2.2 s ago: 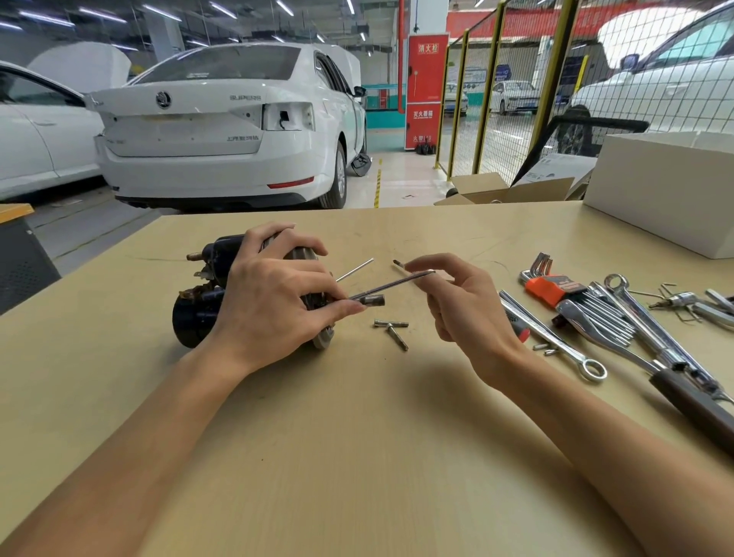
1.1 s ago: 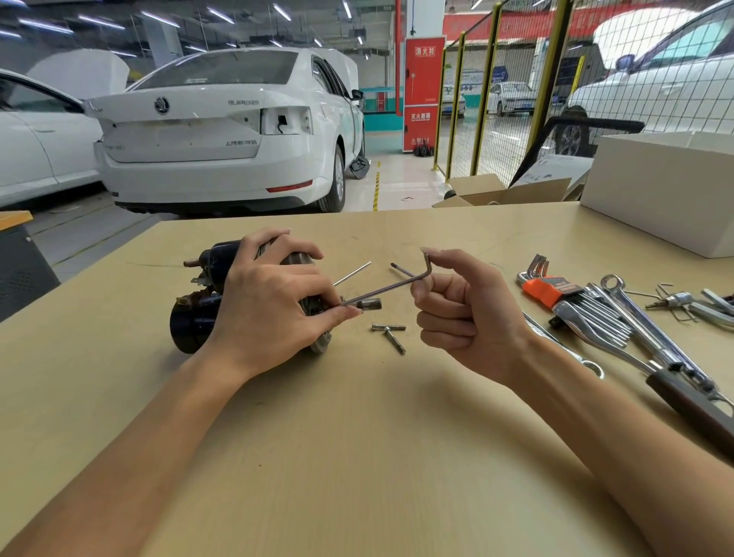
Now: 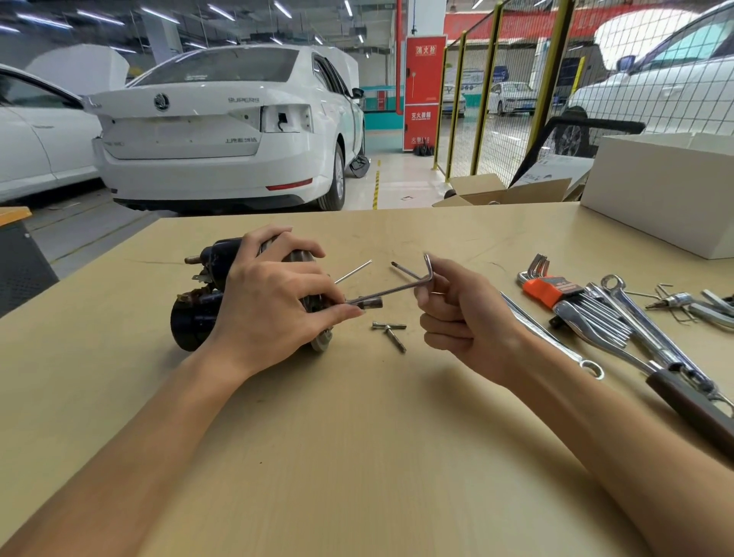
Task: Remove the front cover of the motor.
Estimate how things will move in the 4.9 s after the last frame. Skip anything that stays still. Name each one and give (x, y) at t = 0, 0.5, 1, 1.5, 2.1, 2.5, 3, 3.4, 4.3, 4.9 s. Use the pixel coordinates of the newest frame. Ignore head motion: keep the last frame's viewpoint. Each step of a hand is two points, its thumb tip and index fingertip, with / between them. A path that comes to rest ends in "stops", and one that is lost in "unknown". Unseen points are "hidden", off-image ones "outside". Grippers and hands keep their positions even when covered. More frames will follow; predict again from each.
right hand: (419, 261)/(421, 298) (420, 284)/(410, 300) (410, 285)/(396, 293) (417, 250)/(426, 313) (422, 292)/(399, 302) (417, 273)/(402, 293) (420, 255)/(411, 297) (424, 289)/(401, 296) (418, 261)/(401, 292) (424, 285)/(403, 291)

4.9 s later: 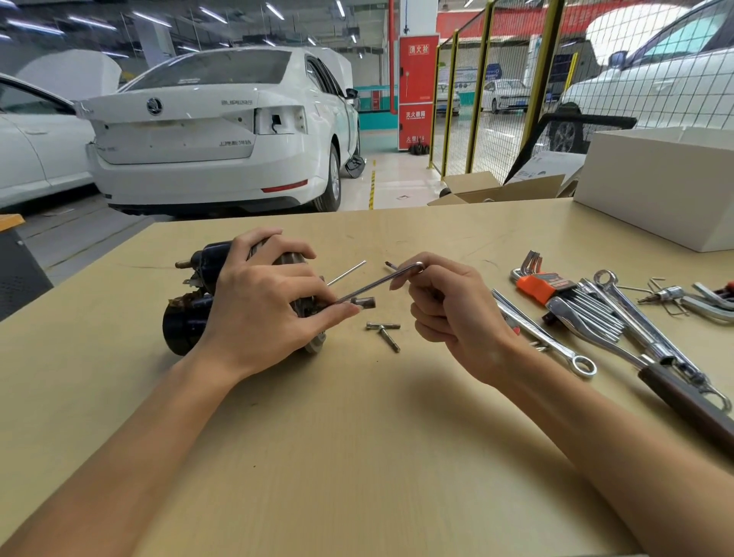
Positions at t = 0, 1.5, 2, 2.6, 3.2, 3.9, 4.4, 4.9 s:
left hand: (361, 303)/(338, 304) (357, 304)/(335, 300) (356, 306)/(337, 301) (359, 306)/(337, 304) (355, 313)/(327, 306) (360, 306)/(332, 305) (354, 311)/(321, 309) (354, 310)/(325, 306)
right hand: (416, 284)/(395, 290) (416, 280)/(390, 289) (412, 245)/(408, 306) (413, 285)/(385, 289) (408, 272)/(396, 309) (407, 287)/(387, 292) (406, 251)/(395, 308) (410, 287)/(394, 302)

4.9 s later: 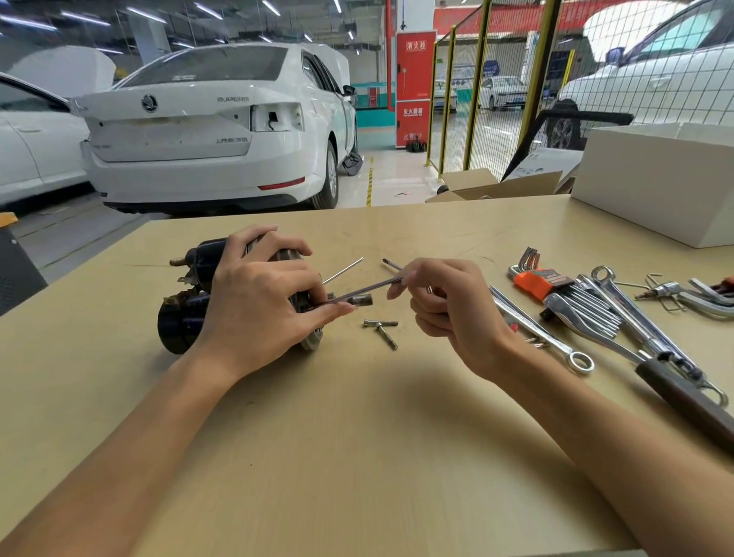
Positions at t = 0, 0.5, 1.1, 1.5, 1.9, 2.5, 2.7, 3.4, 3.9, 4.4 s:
left hand: (351, 307)/(322, 303) (354, 301)/(333, 302) (356, 306)/(323, 306) (351, 306)/(316, 305) (355, 299)/(336, 300) (357, 303)/(330, 302) stops
right hand: (407, 283)/(391, 298) (407, 276)/(380, 278) (408, 249)/(407, 312) (413, 276)/(393, 300) (413, 279)/(384, 287) (405, 242)/(399, 310) (402, 251)/(393, 304) (416, 283)/(386, 293) (407, 262)/(389, 295) (406, 255)/(399, 298)

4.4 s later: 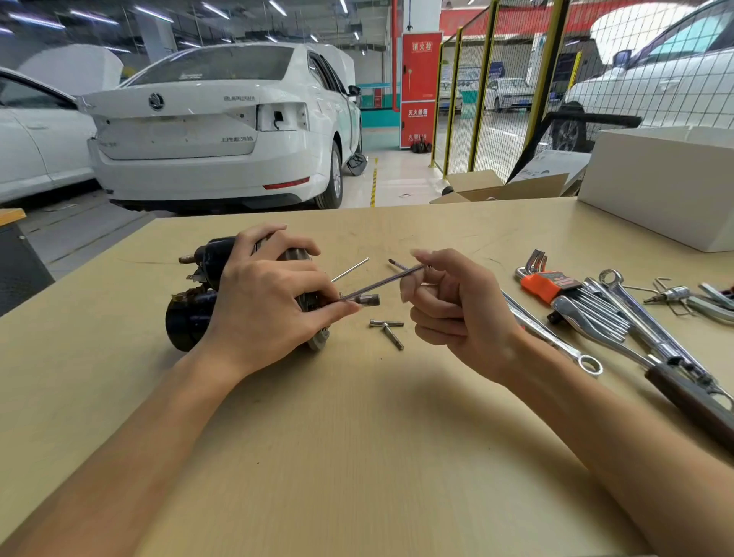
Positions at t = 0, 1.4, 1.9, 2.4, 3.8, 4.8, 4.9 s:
right hand: (415, 256)/(408, 299) (418, 242)/(403, 301) (423, 276)/(392, 283) (422, 250)/(394, 266) (424, 283)/(400, 293) (417, 284)/(387, 289) (418, 273)/(393, 278)

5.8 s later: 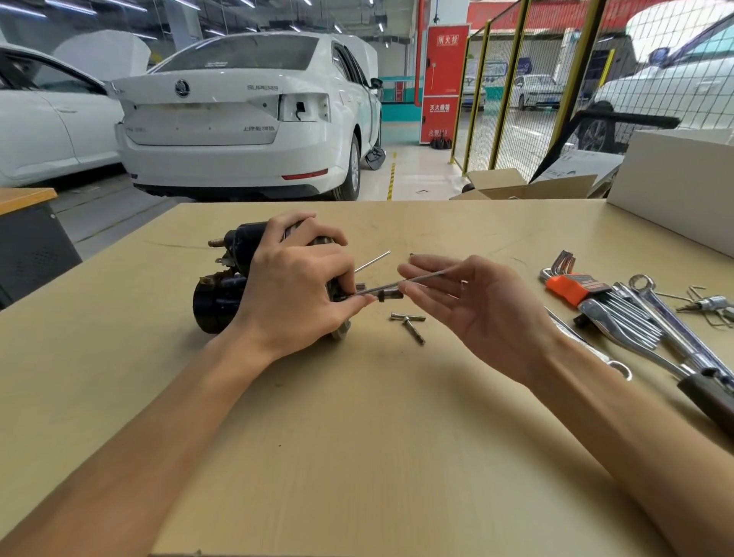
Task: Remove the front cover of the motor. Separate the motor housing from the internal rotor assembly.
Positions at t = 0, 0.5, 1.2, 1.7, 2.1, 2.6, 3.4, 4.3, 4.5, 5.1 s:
L-shaped steel hex key: (411, 280) (410, 278) (406, 294) (387, 290) (463, 280) hidden hidden hidden hidden (478, 328)
gray metal motor front cover: (336, 289) (336, 289) (318, 276) (317, 275) (319, 276) (319, 276) (315, 271) (346, 274) (348, 263) (342, 255)
black starter motor body: (237, 280) (238, 280) (263, 276) (262, 278) (261, 282) (263, 282) (271, 289) (236, 296) stops
steel cover bolt: hidden hidden hidden (332, 294) (394, 278) (407, 369) (408, 357) stops
left hand: (368, 299)/(344, 291) (380, 293)/(356, 291) (319, 331)/(309, 204) (309, 283)/(297, 214) (233, 203)/(287, 209) (246, 210)/(283, 219) (266, 203)/(279, 230) (216, 198)/(248, 222) (216, 199)/(246, 225) (223, 202)/(239, 243)
right hand: (438, 282)/(407, 271) (428, 272)/(406, 264) (370, 287)/(357, 290) (344, 291)/(347, 305) (420, 265)/(422, 282) (412, 303)/(419, 305) (303, 327)/(326, 226) (333, 336)/(330, 266) (337, 319)/(334, 254) (340, 292)/(329, 222)

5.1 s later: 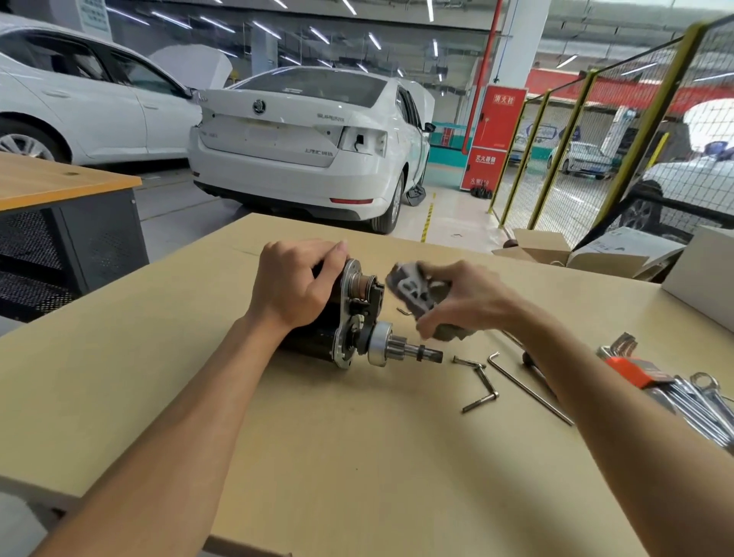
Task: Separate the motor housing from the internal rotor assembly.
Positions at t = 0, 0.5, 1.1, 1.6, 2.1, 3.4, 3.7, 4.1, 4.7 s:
gray metal motor front cover: (424, 299) (450, 307) (450, 307) (450, 307) (450, 307) hidden hidden hidden hidden
black starter motor body: (327, 316) (324, 318) (324, 322) (324, 327) (324, 336) (335, 351) stops
left hand: (339, 235)/(333, 269) (345, 233)/(345, 262) (278, 217)/(302, 264) (194, 255)/(256, 288) (296, 314)/(311, 327) (288, 336)/(282, 355) (285, 330)/(285, 343) (286, 332)/(276, 338) (276, 328)/(276, 338)
right hand: (411, 330)/(407, 263) (382, 278)/(374, 263) (372, 304)/(367, 303) (374, 309)/(369, 306) (379, 317)/(368, 309) (385, 339)/(383, 299) stops

